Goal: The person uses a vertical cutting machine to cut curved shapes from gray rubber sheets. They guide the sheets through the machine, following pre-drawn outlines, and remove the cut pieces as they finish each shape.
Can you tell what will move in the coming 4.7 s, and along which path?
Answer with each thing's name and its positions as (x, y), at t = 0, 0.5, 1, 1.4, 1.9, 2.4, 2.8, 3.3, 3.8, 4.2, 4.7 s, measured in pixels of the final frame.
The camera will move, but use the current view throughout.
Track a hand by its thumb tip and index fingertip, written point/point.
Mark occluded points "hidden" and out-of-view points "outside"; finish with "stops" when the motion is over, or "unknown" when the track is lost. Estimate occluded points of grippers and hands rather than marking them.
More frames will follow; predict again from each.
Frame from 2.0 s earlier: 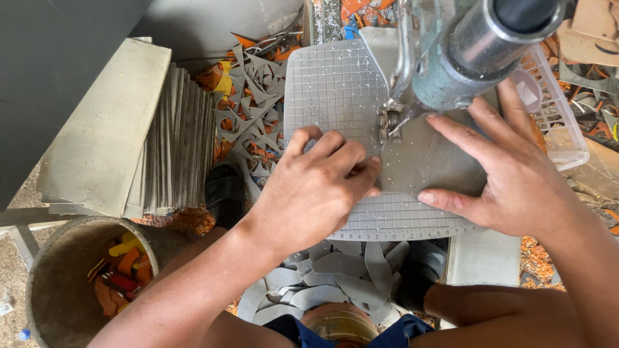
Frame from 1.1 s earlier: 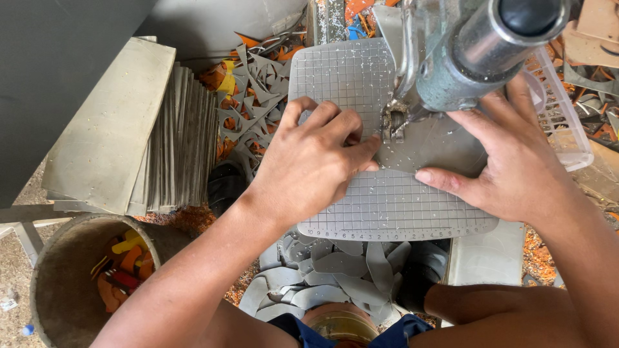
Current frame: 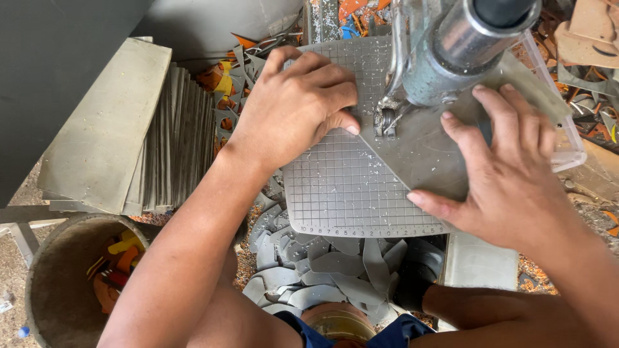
gray rubber sheet: (443, 135) (438, 138) (441, 131) (442, 120) (446, 116) (468, 115) (404, 219) (377, 219) (377, 210) (380, 200) (378, 183)
pointed gray rubber offcut: hidden hidden hidden hidden (365, 90) (338, 43) hidden hidden hidden hidden hidden
left hand: (357, 131)/(353, 97) (354, 120)/(351, 90) (356, 107)/(352, 75) (355, 97)/(348, 63) (350, 92)/(342, 59) (319, 38)/(307, 28) (389, 237)/(362, 183) (386, 228)/(328, 146) (388, 214)/(332, 133) (401, 202)/(342, 118) (406, 180)/(345, 94)
right hand: (416, 203)/(451, 123) (386, 197)/(447, 130) (388, 167)/(433, 119) (404, 137)/(434, 74) (412, 126)/(418, 90) (415, 112)/(434, 63) (407, 249)/(428, 178) (396, 264)/(398, 196) (395, 254)/(399, 190) (401, 232)/(410, 179) (406, 208)/(412, 160)

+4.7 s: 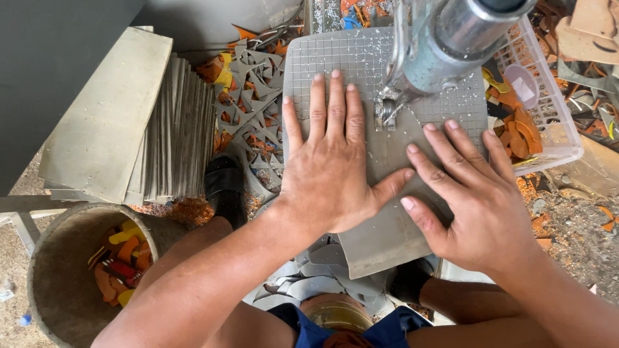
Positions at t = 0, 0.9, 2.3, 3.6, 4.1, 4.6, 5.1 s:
gray rubber sheet: (379, 176) (381, 160) (397, 148) (394, 132) (391, 111) (390, 99) (388, 92)
left hand: (407, 173)/(347, 85) (415, 146)/(346, 57) (402, 231)/(384, 174) (366, 191)/(374, 138) (363, 179)/(371, 127) (361, 163)/(372, 114) (351, 145)/(359, 94)
right hand: (407, 201)/(414, 152) (413, 170)/(420, 126) (433, 226)/(428, 141) (410, 206)/(417, 138) (410, 190)/(418, 124) (407, 180)/(420, 114) (394, 166)/(421, 113)

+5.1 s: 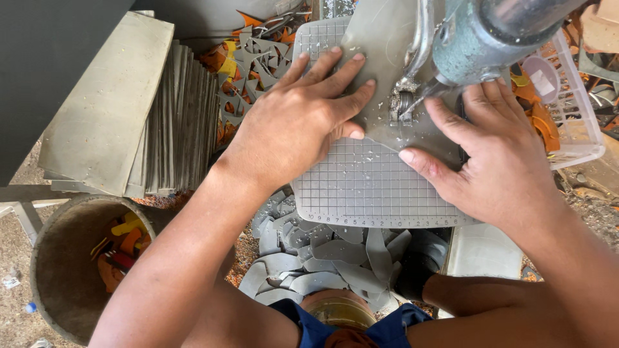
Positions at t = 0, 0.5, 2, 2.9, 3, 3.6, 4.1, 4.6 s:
gray rubber sheet: (401, 82) (401, 73) (438, 95) (464, 103) (466, 101) (480, 144) (476, 141) (480, 137)
left hand: (360, 139)/(370, 84) (357, 120)/(362, 61) (370, 113)/(376, 67) (397, 206)/(394, 150) (396, 204)/(391, 148) (397, 193)/(366, 134) (407, 183)/(365, 119) (410, 172)/(367, 108)
right hand: (405, 161)/(435, 105) (401, 147)/(434, 97) (431, 166)/(445, 98) (456, 153)/(451, 79) (451, 141)/(448, 73) (419, 166)/(471, 102) (418, 153)/(470, 93) (421, 143)/(471, 86)

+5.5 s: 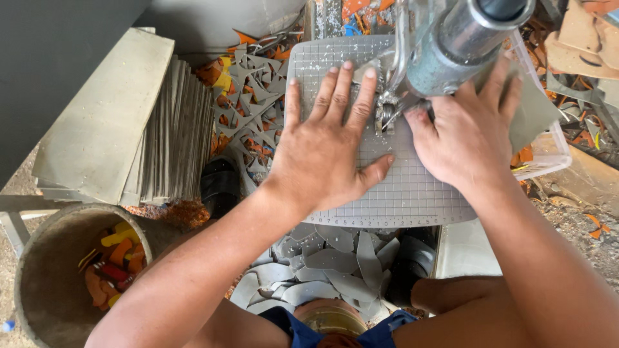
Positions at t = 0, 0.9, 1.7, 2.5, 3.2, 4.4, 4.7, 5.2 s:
gray rubber sheet: (464, 106) (324, 122) (347, 138) (355, 127) (356, 114) (352, 86) (351, 82) (331, 87)
left hand: (389, 158)/(364, 75) (352, 228)/(362, 198) (382, 221)/(353, 162) (362, 211)/(351, 145) (364, 195)/(355, 129) (366, 164)/(357, 101) (366, 160)/(357, 97) (362, 166)/(352, 104)
right hand: (407, 110)/(414, 99) (390, 209)/(384, 183) (457, 197)/(452, 187) (421, 207)/(429, 198) (422, 191)/(433, 182) (421, 154)/(434, 143) (423, 146)/(436, 130) (436, 117)/(433, 108)

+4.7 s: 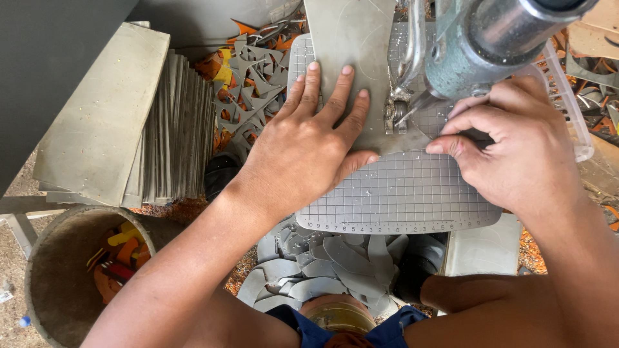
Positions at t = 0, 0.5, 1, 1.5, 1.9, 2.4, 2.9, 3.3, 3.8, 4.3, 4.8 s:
gray rubber sheet: (356, 77) (335, 83) (316, 101) (308, 103) (307, 107) (309, 136) (362, 165) (382, 193) (344, 152) (365, 164) (366, 172)
left hand: (374, 160)/(363, 93) (370, 167)/(358, 101) (366, 181)/(364, 113) (378, 172)/(356, 107) (386, 169)/(354, 102) (400, 165)/(345, 92) (374, 211)/(342, 151) (414, 283)/(382, 199) (318, 230)/(339, 146) (361, 266)/(374, 179) (397, 282)/(384, 177)
right hand: (434, 143)/(449, 126) (448, 112)/(445, 102) (447, 74)/(455, 56) (437, 52)/(439, 34) (430, 39)/(433, 20) (430, 117)/(438, 93) (420, 195)/(411, 159) (412, 181)/(421, 148) (382, 187)/(409, 160) (409, 195)/(425, 160) (431, 181)/(421, 177)

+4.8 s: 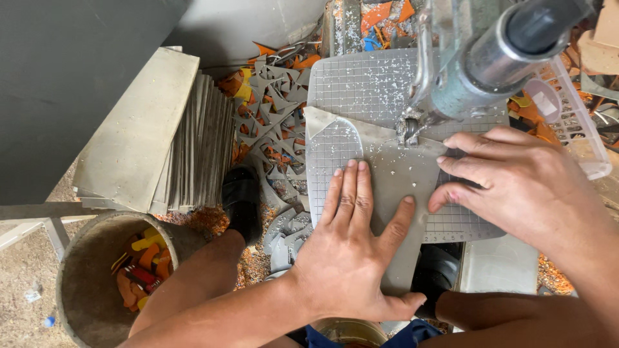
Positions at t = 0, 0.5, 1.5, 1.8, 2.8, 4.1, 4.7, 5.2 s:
gray rubber sheet: (389, 189) (391, 179) (383, 152) (382, 147) (380, 144) (389, 135) (387, 121) (384, 107)
left hand: (418, 297)/(407, 194) (414, 270)/(403, 184) (403, 222)/(388, 152) (406, 214)/(388, 142) (424, 186)/(383, 122) (405, 222)/(386, 146) (407, 206)/(388, 131) (413, 191)/(390, 119)
right hand: (452, 199)/(442, 195) (442, 185)/(445, 165) (432, 155)/(443, 137) (430, 149)/(449, 132) (457, 147)/(462, 133) (445, 207)/(435, 191) (446, 191)/(433, 182) (446, 174)/(435, 167)

